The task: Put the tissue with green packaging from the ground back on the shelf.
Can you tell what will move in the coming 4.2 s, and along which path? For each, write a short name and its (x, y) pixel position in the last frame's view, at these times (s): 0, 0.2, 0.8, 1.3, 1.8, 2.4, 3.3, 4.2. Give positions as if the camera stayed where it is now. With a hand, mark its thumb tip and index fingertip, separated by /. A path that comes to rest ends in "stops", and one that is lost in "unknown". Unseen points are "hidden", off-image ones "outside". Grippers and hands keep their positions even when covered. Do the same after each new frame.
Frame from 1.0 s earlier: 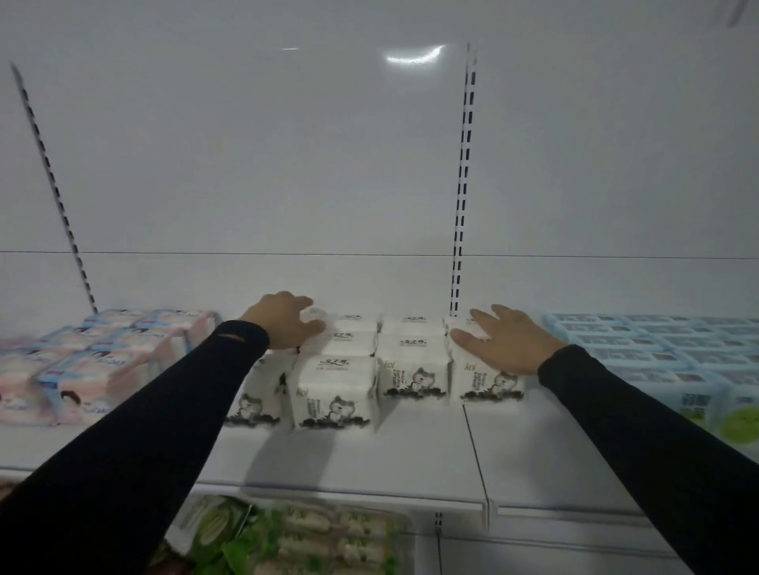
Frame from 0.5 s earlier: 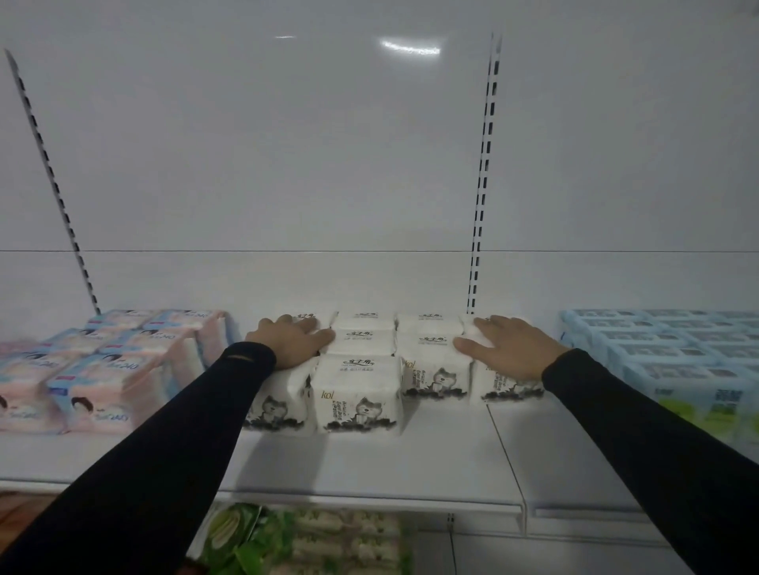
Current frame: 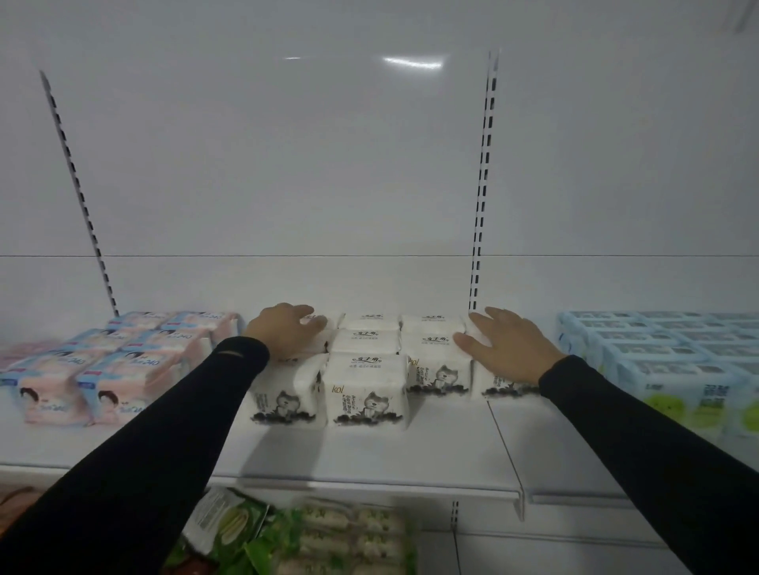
white tissue pack with cat print: (288, 392) (288, 392) (287, 392) (287, 392) (292, 387) (272, 385) stops
left hand: (327, 317)/(314, 316) (315, 334)/(308, 319) (287, 409)/(286, 348) (282, 421)/(300, 333) (290, 419)/(311, 335) (372, 359)/(370, 312) (459, 383)/(445, 331) (441, 323)/(424, 290)
right hand: (458, 336)/(471, 313) (421, 360)/(428, 319) (353, 410)/(342, 356) (349, 426)/(352, 333) (356, 418)/(353, 335) (409, 372)/(418, 316) (495, 394)/(487, 323) (494, 343)/(498, 296)

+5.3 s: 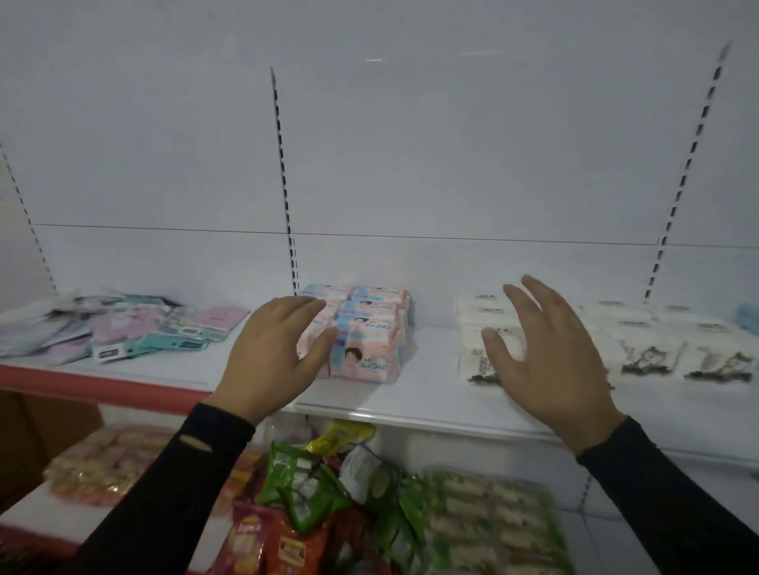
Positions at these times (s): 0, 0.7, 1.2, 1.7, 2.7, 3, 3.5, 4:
left hand: (331, 332)/(319, 309) (319, 340)/(314, 292) (297, 369)/(323, 308) (303, 367)/(327, 303) (329, 296)/(326, 296) (315, 316)/(322, 292) (306, 353)/(320, 305) (304, 363)/(322, 304)
right hand: (491, 329)/(509, 290) (343, 336)/(367, 288) (348, 376)/(356, 307) (336, 365)/(356, 308) (357, 299)/(380, 292) (335, 331)/(366, 298) (337, 365)/(360, 303) (336, 369)/(352, 305)

